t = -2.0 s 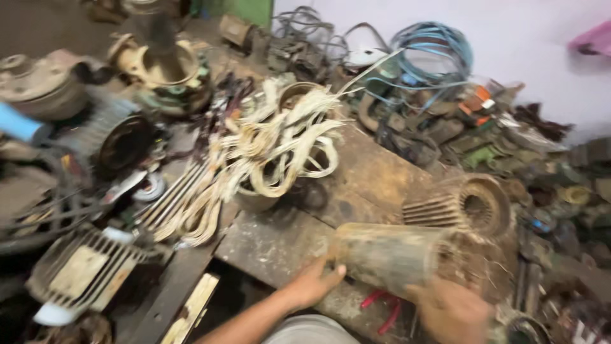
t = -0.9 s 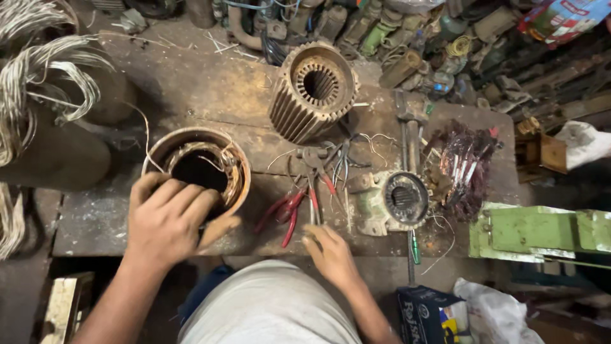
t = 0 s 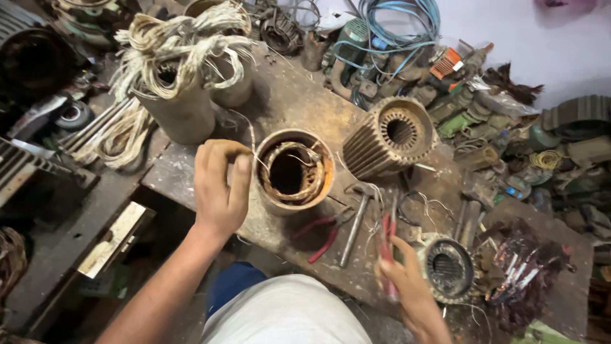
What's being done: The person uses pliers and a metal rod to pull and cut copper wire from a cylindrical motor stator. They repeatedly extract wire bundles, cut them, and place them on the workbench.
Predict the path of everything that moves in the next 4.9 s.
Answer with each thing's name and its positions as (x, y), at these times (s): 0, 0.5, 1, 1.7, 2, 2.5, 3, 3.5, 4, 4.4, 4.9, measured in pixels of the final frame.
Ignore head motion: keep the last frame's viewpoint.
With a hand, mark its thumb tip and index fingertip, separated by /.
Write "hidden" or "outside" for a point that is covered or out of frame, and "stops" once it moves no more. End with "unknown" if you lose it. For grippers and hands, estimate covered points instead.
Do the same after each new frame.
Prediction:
cylindrical motor stator with copper windings: (292, 174) (295, 180) (304, 185) (299, 181) (301, 183) (300, 176) (296, 170) (286, 175) (283, 182) (292, 180) (290, 172)
long red-handled screwdriver: (390, 244) (388, 266) (348, 226) (322, 234) (348, 242) (329, 249) (337, 260) (373, 228) (367, 226) stops
pliers with bright red handles: (323, 232) (323, 232) (323, 232) (323, 232) (323, 232) (323, 232) (323, 232) (323, 232) (316, 227) (361, 262) (323, 239)
left hand: (255, 158)/(251, 151) (328, 111)/(317, 108) (336, 121)/(327, 122) (330, 120)/(330, 117) (329, 123)/(328, 118) (326, 117)/(327, 111) (329, 108)/(326, 93) (346, 188)/(310, 137) (327, 157)/(305, 139) (319, 149)/(301, 148) (315, 158)/(303, 169)
right hand: (387, 267)/(390, 244) (421, 323)/(421, 290) (394, 304)/(388, 261) (353, 329)/(352, 288) (381, 336)/(383, 283) (327, 274)/(346, 266) (336, 284)/(351, 273) (355, 256)/(359, 243) (315, 240)/(324, 239) (364, 286)/(357, 253) (361, 254)/(342, 250)

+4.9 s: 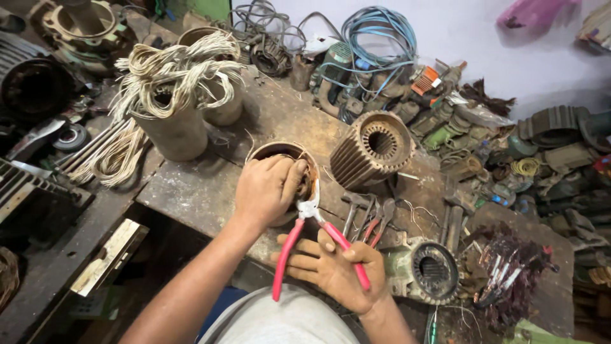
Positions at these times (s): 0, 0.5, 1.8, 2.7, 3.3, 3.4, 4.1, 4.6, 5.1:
cylindrical motor stator with copper windings: (282, 180) (281, 181) (282, 187) (277, 184) (287, 177) (283, 173) (277, 172) (284, 181) (279, 199)
pliers with bright red handles: (313, 239) (316, 231) (313, 236) (327, 204) (327, 217) (327, 219) (327, 234) (326, 236) (322, 193)
copper wire bundle: hidden hidden hidden (295, 176) (331, 191) (321, 190) (292, 163) (297, 170) (320, 146)
left hand: (303, 166)/(293, 177) (311, 186)/(289, 194) (305, 175)/(296, 196) (298, 204)/(283, 198) (299, 211)/(284, 200) (298, 209)/(278, 200) (305, 175)/(280, 181) (322, 174)/(300, 185) (263, 175)/(272, 191)
right hand: (348, 251)/(332, 249) (320, 238)/(305, 243) (314, 255)/(303, 256) (335, 231)/(333, 239) (314, 217)/(315, 205) (315, 219)/(316, 205) (336, 248)/(314, 238) (317, 242)/(316, 253) (328, 218)/(328, 191)

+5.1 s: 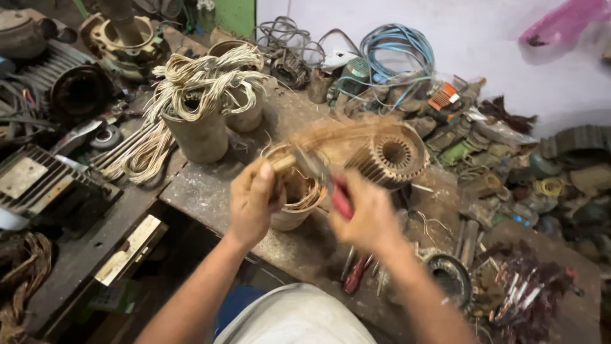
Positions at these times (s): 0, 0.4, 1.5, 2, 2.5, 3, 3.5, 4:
cylindrical motor stator with copper windings: (289, 191) (288, 179) (297, 191) (297, 189) (295, 194) (291, 192) stops
pliers with bright red handles: (329, 186) (375, 213) (324, 235) (339, 256) (355, 278) (369, 295) (405, 333) (413, 326)
copper wire bundle: (329, 143) (299, 118) (304, 157) (301, 159) (301, 142) (334, 128) (422, 171) (476, 197)
left hand: (275, 165)/(283, 183) (319, 110)/(325, 116) (336, 157)/(321, 136) (333, 147)/(317, 133) (317, 153)/(307, 126) (357, 149)/(343, 168) outside (508, 269)/(509, 243)
right hand: (335, 213)/(335, 188) (367, 230)/(376, 203) (322, 256)/(344, 251) (319, 253)/(321, 240) (357, 288)/(352, 272) (364, 301)/(356, 296) (395, 343)/(391, 326) (406, 339)/(401, 338)

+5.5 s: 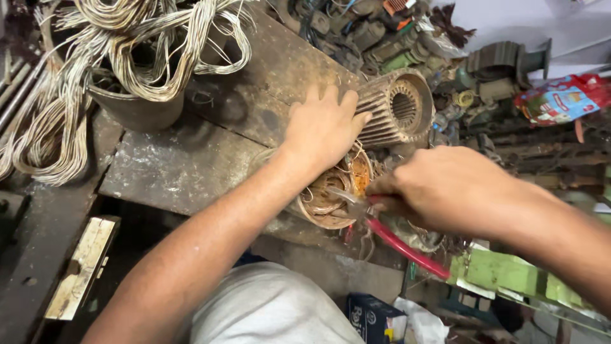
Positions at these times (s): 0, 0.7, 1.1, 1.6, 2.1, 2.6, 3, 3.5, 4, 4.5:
pliers with bright red handles: (382, 225) (376, 235) (363, 215) (367, 232) (343, 256) (367, 258) (372, 240) (380, 206) (369, 222) (358, 239)
copper wire bundle: hidden hidden hidden hidden hidden hidden hidden (331, 204) (355, 219) (324, 207)
left hand: (365, 119)/(347, 104) (361, 118)/(346, 109) (359, 116)/(345, 106) (356, 113)/(346, 101) (369, 116)/(359, 97) (354, 122)/(341, 105) (348, 122)/(332, 100) (350, 118)/(335, 99) (349, 101)/(335, 85) (359, 117)/(352, 100)
right hand: (384, 208)/(373, 196) (419, 258)/(404, 214) (400, 227)/(391, 205) (390, 277)/(381, 250) (333, 265)/(348, 236) (385, 298)/(352, 249) (380, 254)/(344, 254) (388, 235)/(396, 244) (340, 212)/(335, 200) (353, 269)/(348, 243)

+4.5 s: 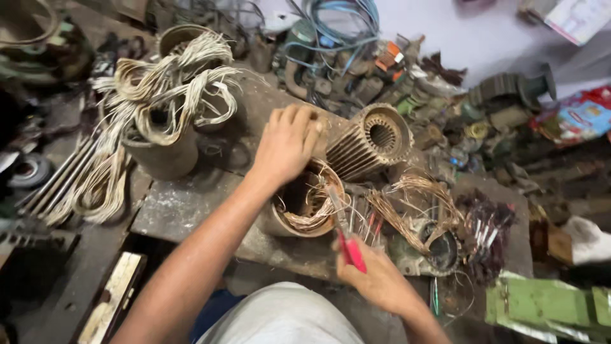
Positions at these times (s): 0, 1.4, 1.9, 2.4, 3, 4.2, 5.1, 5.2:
cylindrical motor stator with copper windings: (301, 201) (293, 185) (301, 194) (301, 203) (307, 194) (313, 199) (308, 202) (302, 200)
pliers with bright red handles: (347, 239) (332, 212) (376, 187) (353, 236) (353, 201) (346, 234) (340, 248) (338, 242)
copper wire bundle: (310, 212) (309, 182) (317, 174) (338, 186) (345, 181) (346, 192) (357, 186) (354, 178)
left hand: (319, 123)/(312, 110) (309, 179)/(307, 203) (294, 173)/(312, 176) (353, 201)/(362, 162) (385, 124)/(355, 145) (372, 164)/(369, 157) (362, 182)/(376, 128) (353, 177)/(360, 127)
right hand: (344, 268)/(339, 246) (334, 236)/(333, 207) (383, 205)/(382, 175) (351, 256)/(361, 211) (359, 228)/(356, 196) (364, 264)/(369, 230) (328, 256)/(337, 222) (336, 250)/(349, 219)

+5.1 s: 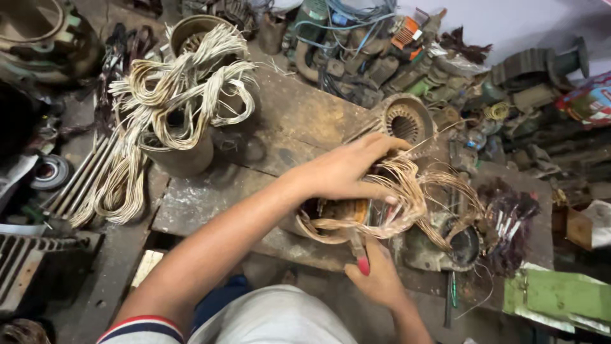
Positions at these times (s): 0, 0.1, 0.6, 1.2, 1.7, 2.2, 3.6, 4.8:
cylindrical motor stator with copper windings: (329, 210) (324, 209) (327, 198) (316, 197) (316, 197) (316, 197) (350, 177) (341, 212)
long red-handled screwdriver: (392, 239) (392, 239) (392, 239) (392, 239) (392, 239) (392, 239) (392, 239) (451, 313)
pliers with bright red handles: (361, 256) (360, 252) (361, 248) (427, 283) (468, 305) (393, 272) (354, 220) hidden
copper wire bundle: (382, 196) (383, 193) (378, 189) (534, 198) (466, 176) (446, 188) stops
left hand: (392, 198)/(408, 140) (383, 193)/(393, 140) (374, 239)/(369, 227) (534, 275)/(557, 258) (473, 205)/(502, 192) (417, 268)/(423, 249) (390, 175)/(377, 176) (357, 145)/(343, 130)
right hand: (348, 263)/(357, 228) (357, 259)/(371, 228) (363, 254)/(373, 243) (405, 240)/(416, 224) (462, 314)/(464, 304) (394, 281)/(392, 271) (382, 252)/(378, 249) (465, 340)/(456, 301)

